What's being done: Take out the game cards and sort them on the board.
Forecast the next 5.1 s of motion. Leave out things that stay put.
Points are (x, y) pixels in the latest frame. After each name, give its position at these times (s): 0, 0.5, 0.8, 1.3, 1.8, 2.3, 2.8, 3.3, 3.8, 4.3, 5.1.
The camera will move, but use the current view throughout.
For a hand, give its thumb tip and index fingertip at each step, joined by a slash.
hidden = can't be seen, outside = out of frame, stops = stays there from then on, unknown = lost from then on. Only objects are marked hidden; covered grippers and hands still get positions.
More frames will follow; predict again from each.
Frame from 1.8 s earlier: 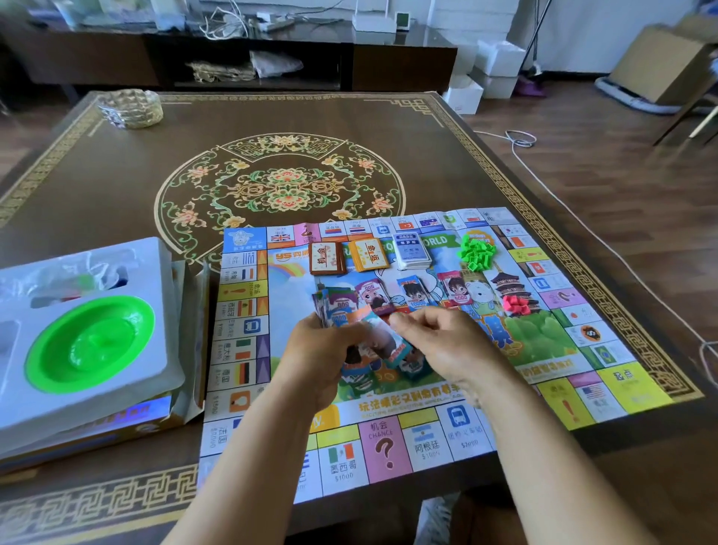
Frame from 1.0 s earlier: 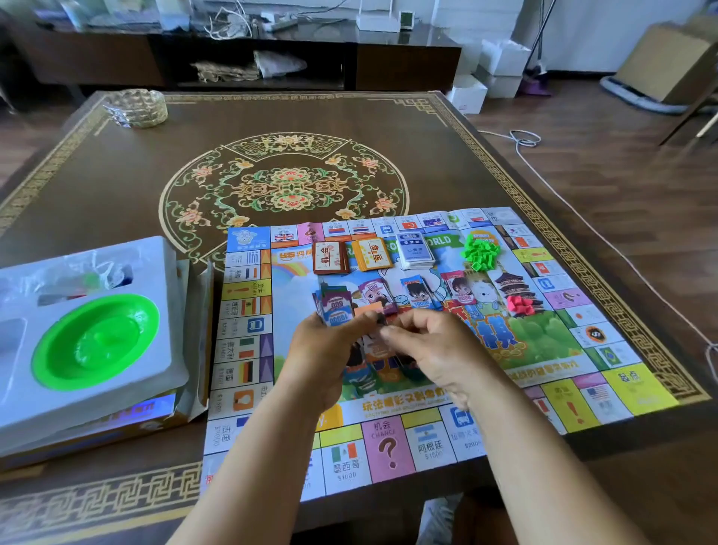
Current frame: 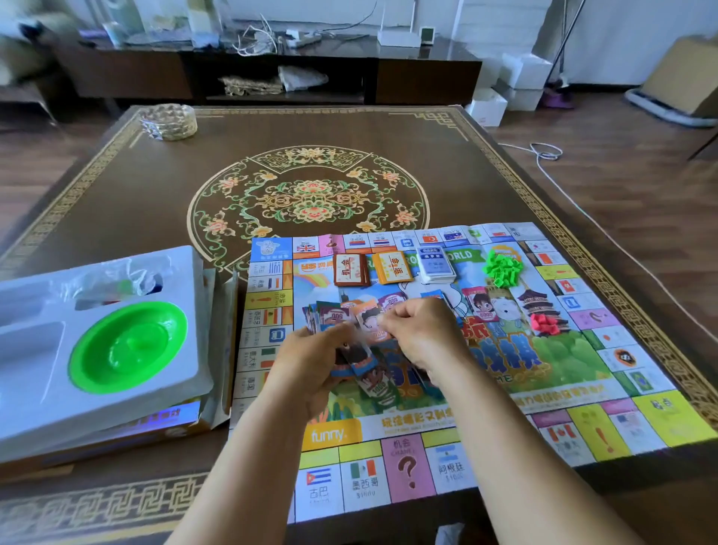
stack of character money cards: (330, 321) (316, 321) (338, 320) (361, 318) (353, 317) (351, 315) (355, 318) (339, 317) (333, 317) (311, 318) (344, 313)
orange character card: (376, 324) (354, 316) hidden hidden hidden hidden hidden hidden hidden hidden hidden
blue character card: (355, 351) (347, 342) (384, 331) (435, 307) hidden hidden hidden hidden hidden hidden hidden
blue character card: hidden hidden hidden (391, 342) (431, 317) (429, 306) hidden hidden hidden hidden hidden
purple character card: hidden hidden hidden hidden (376, 328) (381, 325) (405, 321) (403, 309) hidden hidden hidden
orange character card: hidden hidden hidden hidden hidden hidden hidden (380, 325) (376, 322) (350, 310) hidden
left hand: (354, 326)/(349, 333) (344, 331)/(330, 330) (368, 323)/(360, 332) (390, 330)/(383, 331) (387, 321)/(382, 326) (382, 330)/(378, 328) (389, 327)/(385, 327) (372, 329)/(364, 324) (369, 325)/(361, 321) (335, 325)/(344, 319) (374, 321)/(375, 323)
right hand: (378, 313)/(387, 328) (356, 291)/(375, 319) (388, 317)/(391, 332) (435, 284)/(444, 296) (428, 308)/(433, 318) (419, 287)/(428, 302) (401, 315)/(406, 323) (402, 300)/(411, 311) (373, 307)/(382, 325) (348, 299)/(365, 316) (381, 325)/(387, 337)

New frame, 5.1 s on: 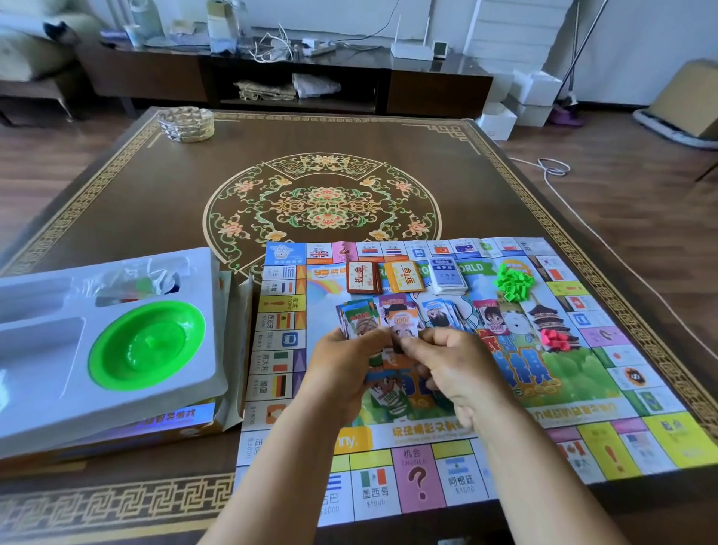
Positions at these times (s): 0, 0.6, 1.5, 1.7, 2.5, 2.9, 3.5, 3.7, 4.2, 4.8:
stack of character money cards: (360, 321) (339, 324) (336, 328) (337, 327) (341, 326) (329, 325) (351, 325) (355, 324) (355, 325) (347, 322)
orange character card: (404, 327) (410, 326) (362, 323) (371, 338) (389, 329) (367, 325) hidden hidden hidden hidden
purple character card: hidden (372, 322) (383, 327) (405, 317) hidden hidden hidden hidden hidden hidden
green character card: hidden hidden hidden hidden hidden hidden (388, 328) (400, 330) (404, 335) (406, 333)
left hand: (391, 331)/(390, 333) (372, 336)/(366, 334) (376, 341)/(368, 337) (376, 342)/(367, 337) (375, 322)/(362, 335) (350, 325)/(354, 332) (389, 328)/(385, 331) (389, 333)/(385, 334) (390, 323)/(391, 328) (383, 325)/(378, 329)
right hand: (397, 335)/(403, 347) (418, 323)/(417, 334) (383, 326)/(388, 352) (404, 309)/(412, 324) (393, 323)/(398, 332) (374, 309)/(387, 327) (390, 328)/(393, 345) (402, 326)/(404, 339) (396, 333)/(398, 350) (399, 334)/(406, 342)

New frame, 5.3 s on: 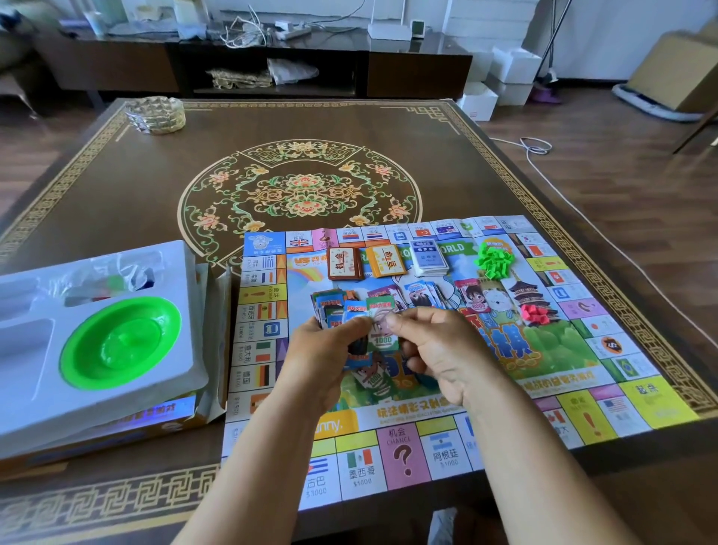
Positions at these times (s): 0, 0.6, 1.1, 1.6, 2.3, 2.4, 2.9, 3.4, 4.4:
stack of character money cards: (330, 310) (315, 311) (334, 309) (339, 312) (339, 310) (340, 309) (331, 307) (336, 308) (318, 304)
green character card: (383, 324) (376, 347) hidden hidden hidden hidden hidden hidden hidden
blue character card: (356, 324) (346, 327) (383, 314) (384, 322) (383, 315) (382, 315) (419, 298) stops
green character card: hidden hidden hidden hidden hidden hidden (373, 319) (379, 318) (375, 360)
left hand: (370, 318)/(363, 316) (347, 304)/(347, 310) (367, 315)/(369, 315) (369, 321)/(370, 319) (371, 321)/(367, 319) (373, 322)/(368, 320) (374, 316)/(363, 313) (376, 315)/(367, 313) (335, 318)/(344, 311)
right hand: (381, 316)/(387, 325) (380, 326)/(388, 343) (379, 319)/(382, 328) (378, 317)/(386, 329) (389, 325)/(392, 327) (389, 326)/(392, 329) (427, 301)/(430, 303) (436, 289)/(444, 299) (375, 352)/(386, 365)

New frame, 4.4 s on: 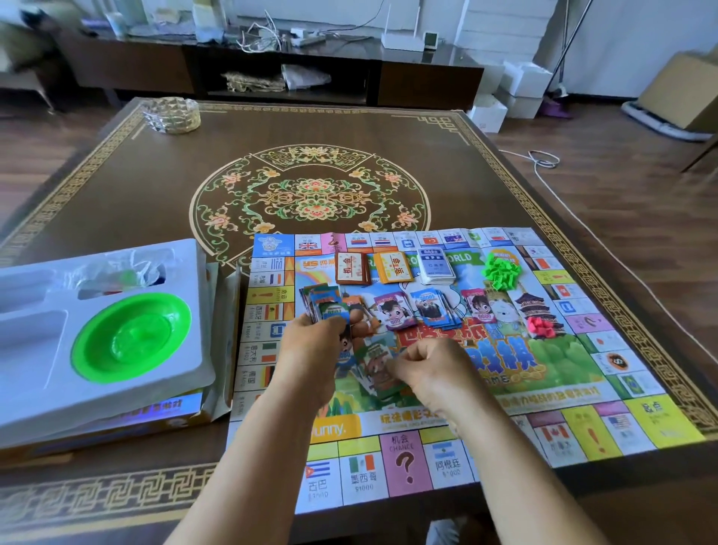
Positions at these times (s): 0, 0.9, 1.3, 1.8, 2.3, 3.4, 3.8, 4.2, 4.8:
stack of character money cards: (325, 308) (344, 317) (344, 317) (344, 310) (354, 314) (318, 314) (318, 313) (345, 316) (351, 315)
green character card: (380, 365) (376, 380) (376, 380) (376, 380) (376, 380) hidden hidden hidden hidden
blue character card: (335, 320) (386, 324) (387, 323) (434, 304) (433, 307) (433, 307) (433, 307) (433, 307) hidden
green character card: hidden hidden hidden (380, 317) (390, 319) (382, 348) (374, 380) stops
blue character card: hidden hidden hidden hidden hidden (325, 323) (351, 318) (386, 320) (433, 306)
left hand: (342, 322)/(351, 315) (377, 327)/(374, 324) (380, 327)/(375, 324) (378, 319)/(372, 315) (391, 326)/(386, 322) (342, 323)/(342, 317) (357, 319)/(345, 324) (368, 325)/(371, 329) (380, 323)/(377, 323)
right hand: (380, 358)/(391, 372) (386, 328)/(390, 343) (391, 329)/(396, 337) (442, 299)/(446, 307) (395, 325)/(396, 340) (396, 343)/(396, 353) (374, 331)/(384, 349) (388, 321)/(389, 338) (440, 292)/(450, 300)

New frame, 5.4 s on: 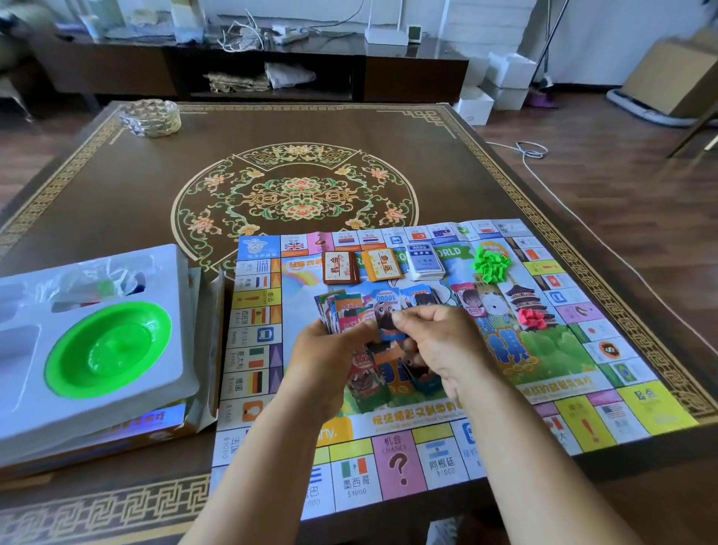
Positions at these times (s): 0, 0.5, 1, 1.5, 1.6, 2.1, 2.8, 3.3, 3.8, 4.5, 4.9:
stack of character money cards: (343, 314) (338, 312) (347, 311) (341, 315) (337, 315) (310, 320) (316, 318) (318, 316) (325, 317) (355, 320) (341, 318)
blue character card: (389, 315) (421, 302) stops
orange character card: hidden (377, 327) (388, 319) (381, 321) (379, 325) (382, 308) hidden hidden hidden hidden hidden
teal character card: hidden hidden hidden hidden hidden (342, 327) (348, 323) (397, 336) (419, 355) (422, 363) (423, 368)
pink character card: hidden hidden hidden hidden hidden hidden hidden (334, 331) (359, 329) (407, 327) (412, 323)
left hand: (377, 324)/(374, 319) (378, 321)/(370, 316) (380, 318)/(382, 316) (374, 331)/(373, 323) (371, 332)/(368, 324) (349, 332)/(338, 327) (354, 326)/(343, 326) (341, 336)/(340, 327) (365, 324)/(358, 321) (372, 331)/(384, 330) (372, 327)/(369, 327)
right hand: (394, 312)/(393, 315) (424, 290)/(434, 309) (382, 320)/(386, 335) (384, 321)/(388, 334) (389, 324)/(393, 336) (388, 302)/(392, 314) (357, 324)/(361, 334) (406, 329)/(410, 338) (423, 344)/(431, 355) (404, 326)/(412, 339) (412, 319)/(421, 333)

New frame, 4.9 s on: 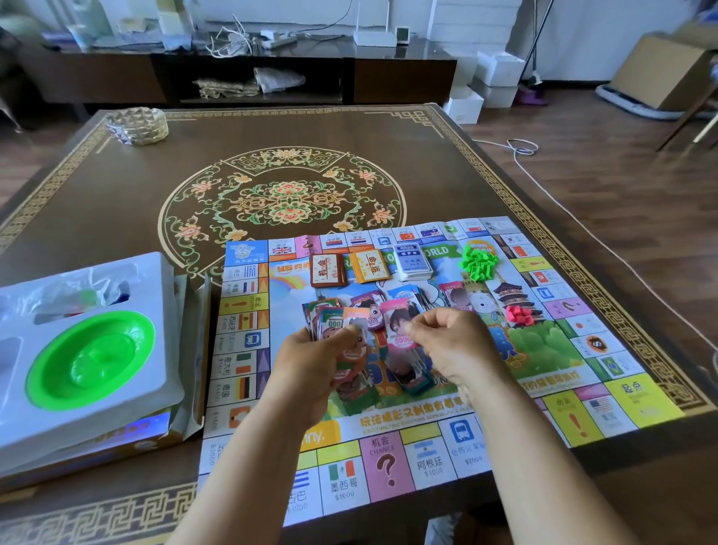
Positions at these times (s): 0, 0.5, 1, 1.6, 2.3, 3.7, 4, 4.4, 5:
stack of character money cards: (326, 321) (321, 320) (343, 317) (315, 321) (291, 322) (300, 315) (317, 316) (321, 317) (334, 316)
pink character card: (398, 324) (420, 311) (456, 299) stops
orange character card: (355, 331) (353, 325) (380, 320) (384, 308) hidden hidden hidden hidden hidden
green character card: hidden hidden (353, 323) (323, 325) (316, 322) (352, 376) (354, 386) stops
teal character card: hidden hidden hidden hidden hidden (331, 316) (351, 317) (409, 307) (408, 368)
pink character card: hidden hidden hidden hidden hidden (303, 319) (322, 318) (336, 345) (362, 339)
left hand: (358, 329)/(355, 329) (347, 332)/(346, 329) (374, 324)/(371, 323) (338, 335)/(351, 327) (326, 320)/(319, 323) (340, 314)/(330, 315) (355, 320)/(349, 319) (343, 321)/(352, 322) (369, 320)/(368, 322)
right hand: (398, 320)/(407, 333) (432, 305)/(427, 313) (466, 281)/(466, 285) (383, 300)/(393, 327) (323, 294)/(333, 320) (352, 358)/(364, 369) (353, 320)/(358, 336) (410, 310)/(414, 316) (375, 334)/(387, 339)

